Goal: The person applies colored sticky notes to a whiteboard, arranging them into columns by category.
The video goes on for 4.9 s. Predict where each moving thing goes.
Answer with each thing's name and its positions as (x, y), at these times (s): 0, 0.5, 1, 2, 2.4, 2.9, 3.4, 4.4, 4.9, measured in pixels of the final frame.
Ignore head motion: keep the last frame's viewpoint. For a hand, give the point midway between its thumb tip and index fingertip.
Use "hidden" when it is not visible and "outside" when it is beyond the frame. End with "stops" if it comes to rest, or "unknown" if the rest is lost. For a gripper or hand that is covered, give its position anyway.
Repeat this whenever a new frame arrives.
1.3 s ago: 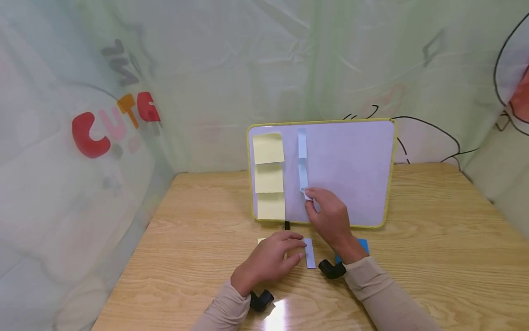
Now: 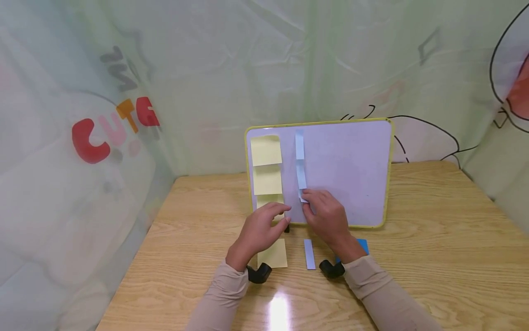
left hand: (302, 213) (303, 208) (311, 208) (317, 220) (319, 229) (320, 235) stops
right hand: (315, 199) (316, 201) (318, 201) (321, 199) (326, 203) (321, 201) (321, 203) (315, 206) (323, 205)

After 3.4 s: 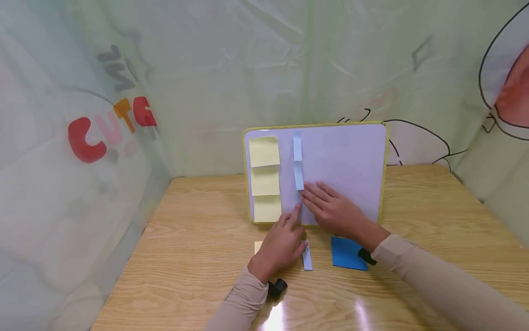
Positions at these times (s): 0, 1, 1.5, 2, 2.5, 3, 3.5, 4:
left hand: (317, 235) (316, 236) (317, 234) (319, 232) (326, 239) (331, 248) (336, 250) (349, 255)
right hand: (319, 204) (312, 207) (320, 206) (331, 211) (344, 221) (360, 234) (362, 250) (363, 259)

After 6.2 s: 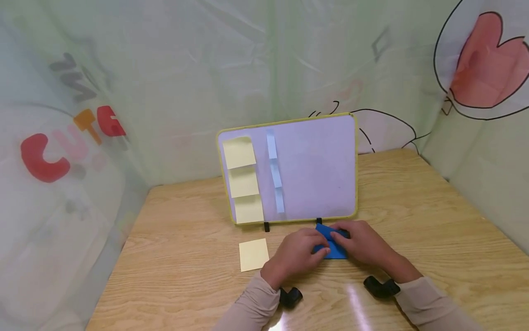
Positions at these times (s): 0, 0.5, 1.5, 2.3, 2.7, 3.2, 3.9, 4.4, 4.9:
dark blue square sticky note: (330, 234) (328, 234) (329, 230) (330, 227) (333, 225) (335, 222) (337, 218) (339, 215) (342, 209)
left hand: (341, 249) (340, 251) (341, 255) (345, 259) stops
right hand: (341, 232) (341, 232) (347, 226) (350, 221) (353, 219) (356, 218) (359, 216) (361, 214) (363, 211)

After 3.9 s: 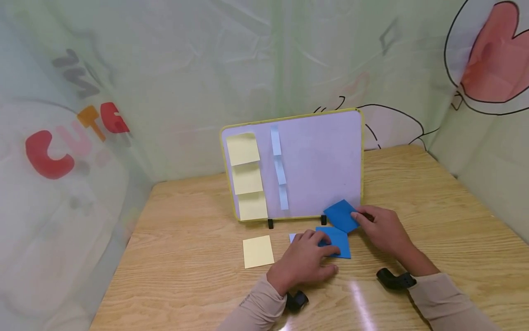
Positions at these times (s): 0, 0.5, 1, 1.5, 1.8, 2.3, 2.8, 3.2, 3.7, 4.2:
dark blue square sticky note: (342, 216) (344, 213) (347, 207) (344, 206) (342, 201) (338, 185) (333, 165) (329, 148) (329, 133) (327, 128)
left hand: (351, 259) (351, 259) (351, 258) (350, 256) (349, 254) (343, 240) (337, 227) (330, 221) (323, 199) (322, 181)
right hand: (365, 214) (367, 212) (369, 209) (365, 209) (363, 204) (359, 186) (354, 165) (353, 148) (351, 137) (348, 134)

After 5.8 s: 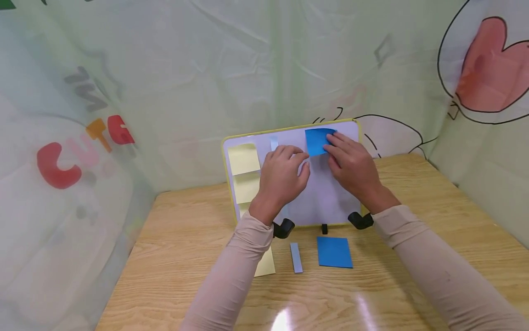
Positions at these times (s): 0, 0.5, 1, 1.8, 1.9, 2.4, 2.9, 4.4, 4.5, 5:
left hand: (319, 159) (328, 163) (327, 169) (326, 178) (326, 179) (328, 175) (328, 172) (326, 181) (326, 181) (329, 173)
right hand: (338, 150) (338, 151) (341, 146) (321, 146) (323, 146) (338, 143) (322, 146) (351, 144) (351, 145) (326, 147)

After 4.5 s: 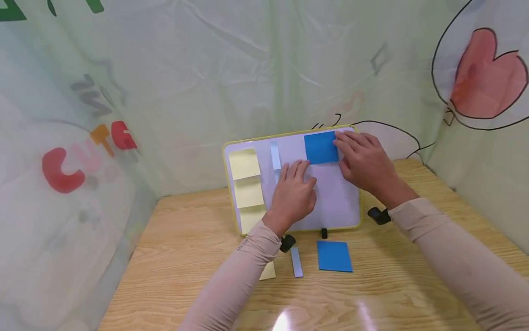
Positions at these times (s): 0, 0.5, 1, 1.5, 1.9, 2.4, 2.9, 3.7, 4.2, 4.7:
left hand: (325, 184) (328, 177) (329, 179) (327, 181) (328, 186) (331, 206) (328, 239) (329, 255) (329, 258) (323, 259)
right hand: (349, 150) (325, 152) (322, 152) (337, 150) (347, 151) (344, 162) (348, 186) (341, 220) (343, 237) (341, 247)

